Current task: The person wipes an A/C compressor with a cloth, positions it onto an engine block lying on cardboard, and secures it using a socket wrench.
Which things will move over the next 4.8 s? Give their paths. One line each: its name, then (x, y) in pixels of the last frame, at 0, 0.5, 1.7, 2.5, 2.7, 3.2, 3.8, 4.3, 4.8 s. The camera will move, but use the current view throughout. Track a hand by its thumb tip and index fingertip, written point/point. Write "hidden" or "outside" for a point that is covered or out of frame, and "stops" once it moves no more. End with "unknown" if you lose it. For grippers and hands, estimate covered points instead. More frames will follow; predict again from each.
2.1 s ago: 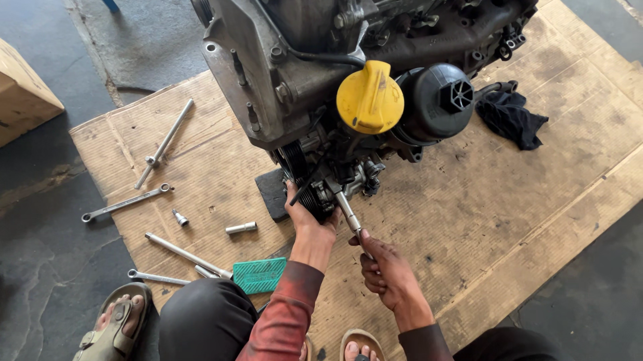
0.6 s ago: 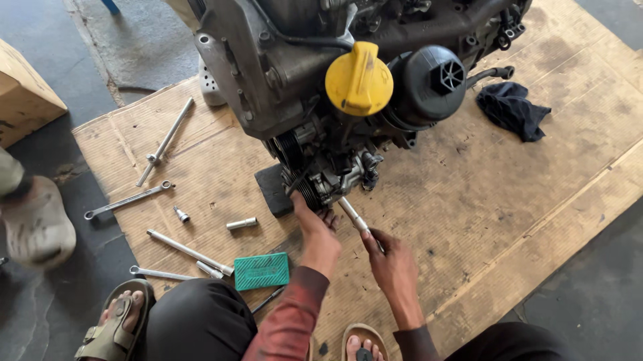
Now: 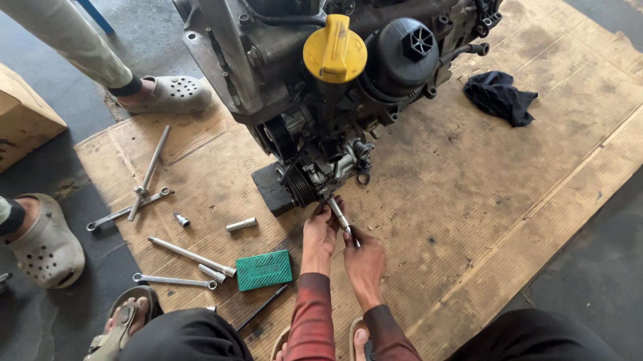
silver socket wrench with extension bar: (344, 222) (348, 224) (352, 236) (354, 233) (350, 232) (346, 225) (351, 233) (357, 230) (359, 226)
left hand: (326, 207)/(332, 199) (330, 211)/(333, 203) (344, 226)/(352, 217) (343, 217)/(353, 212) (343, 220)/(349, 214) (350, 217)/(341, 217) (360, 225)/(351, 229) (352, 222)/(356, 214) (354, 217)/(354, 217)
right hand: (348, 232)/(352, 226) (352, 234)/(357, 228) (377, 256)/(361, 262) (368, 255)/(373, 251) (372, 248)/(358, 259) (351, 252)/(362, 247) (364, 260)/(369, 241) (378, 245)/(362, 251) (365, 246)/(369, 236)

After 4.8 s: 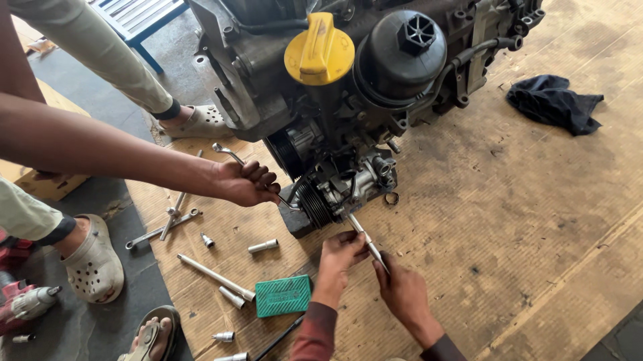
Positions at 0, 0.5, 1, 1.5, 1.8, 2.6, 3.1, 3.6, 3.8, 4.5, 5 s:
right hand: (375, 264)/(381, 254) (370, 264)/(376, 251) (382, 255)/(369, 264) (372, 268)/(379, 257) (387, 257)/(372, 263) (387, 259)/(370, 269) (371, 267)/(379, 251) (382, 262)/(381, 262) (372, 267)/(380, 256) (369, 267)/(377, 256) (382, 256)/(368, 262)

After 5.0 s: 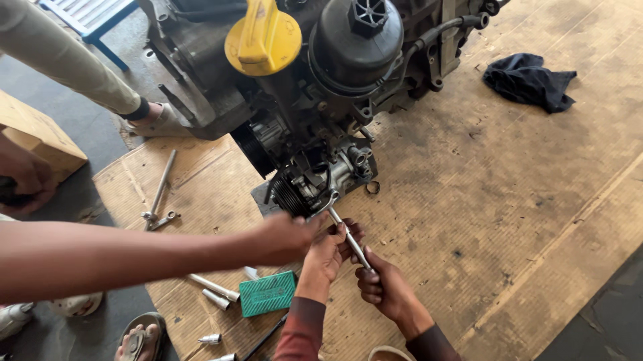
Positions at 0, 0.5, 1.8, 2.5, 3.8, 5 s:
left hand: (343, 223)/(351, 222) (343, 226)/(353, 225) (346, 225)/(352, 222) (348, 226)/(349, 224) (344, 228)/(349, 222) (340, 228)/(332, 214)
right hand: (371, 250)/(358, 257) (363, 251)/(363, 252) (357, 255)/(363, 248) (355, 265)/(363, 255) (372, 254)/(355, 264) (359, 259)/(366, 240)

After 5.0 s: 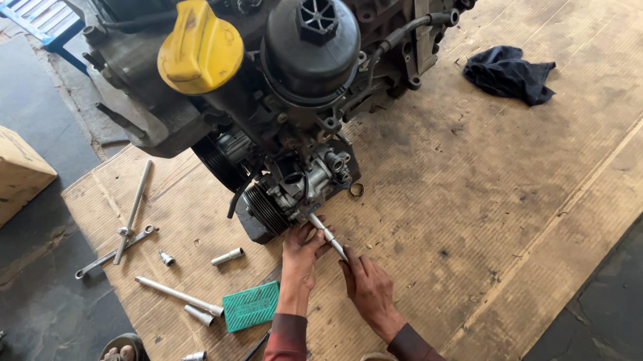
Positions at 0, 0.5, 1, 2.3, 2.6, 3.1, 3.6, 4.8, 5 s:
left hand: (322, 232)/(314, 218) (319, 224)/(317, 214) (327, 224)/(324, 221) (328, 231)/(323, 230) (322, 225)/(332, 221) (327, 224)/(330, 227) (323, 228)/(328, 228) (324, 228)/(333, 224) (323, 228)/(332, 224)
right hand: (342, 264)/(348, 244) (348, 245)/(338, 250) (346, 258)/(354, 250) (337, 274)/(348, 258) (356, 261)/(348, 261) (344, 262)/(350, 252) (343, 267)/(346, 260) (345, 262)/(353, 254) (344, 263)/(346, 257)

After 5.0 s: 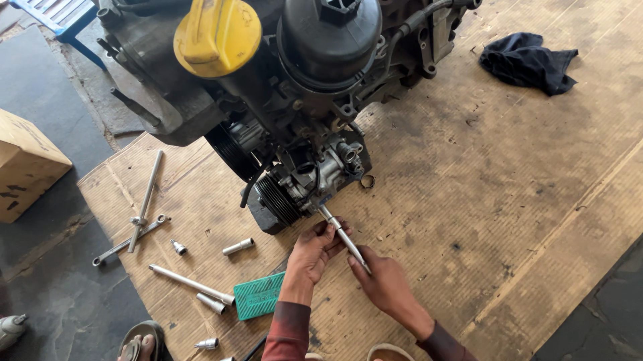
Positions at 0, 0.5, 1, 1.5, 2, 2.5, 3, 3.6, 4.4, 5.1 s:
left hand: (332, 227)/(340, 222) (332, 226)/(338, 221) (332, 225)/(338, 221) (333, 226)/(338, 222) (334, 225)/(338, 221) (334, 227)/(336, 224) (333, 229)/(337, 220) (348, 221)/(338, 223) (339, 224)/(333, 224) (330, 221)/(338, 212)
right hand: (352, 262)/(355, 255) (352, 259)/(358, 251) (350, 262)/(358, 247) (348, 263)/(356, 250) (349, 268)/(358, 249) (355, 254)/(346, 255) (358, 256)/(339, 259) (349, 266)/(356, 254) (346, 270)/(357, 253) (360, 247)/(345, 256)

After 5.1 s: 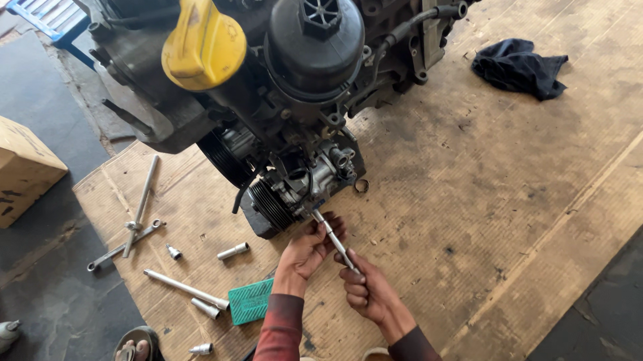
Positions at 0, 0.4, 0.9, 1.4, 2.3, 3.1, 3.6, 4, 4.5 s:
silver socket wrench with extension bar: (337, 243) (335, 242) (336, 250) (334, 246) (338, 249) (374, 229) (380, 207) (374, 214) (379, 208)
left hand: (325, 226)/(334, 217) (329, 229)/(330, 223) (332, 224)/(334, 231) (332, 225)/(324, 237) (326, 233)/(329, 225) (365, 222)/(372, 217) (367, 202)/(374, 195) (357, 205)/(367, 197) (367, 192)/(364, 196)
right hand: (355, 252)/(340, 261) (339, 259)/(344, 252) (349, 254)/(344, 265) (342, 273)/(352, 258) (355, 257)/(344, 274) (383, 251)/(389, 242) (394, 230)/(400, 216) (392, 233)/(390, 230) (402, 233)/(412, 227)

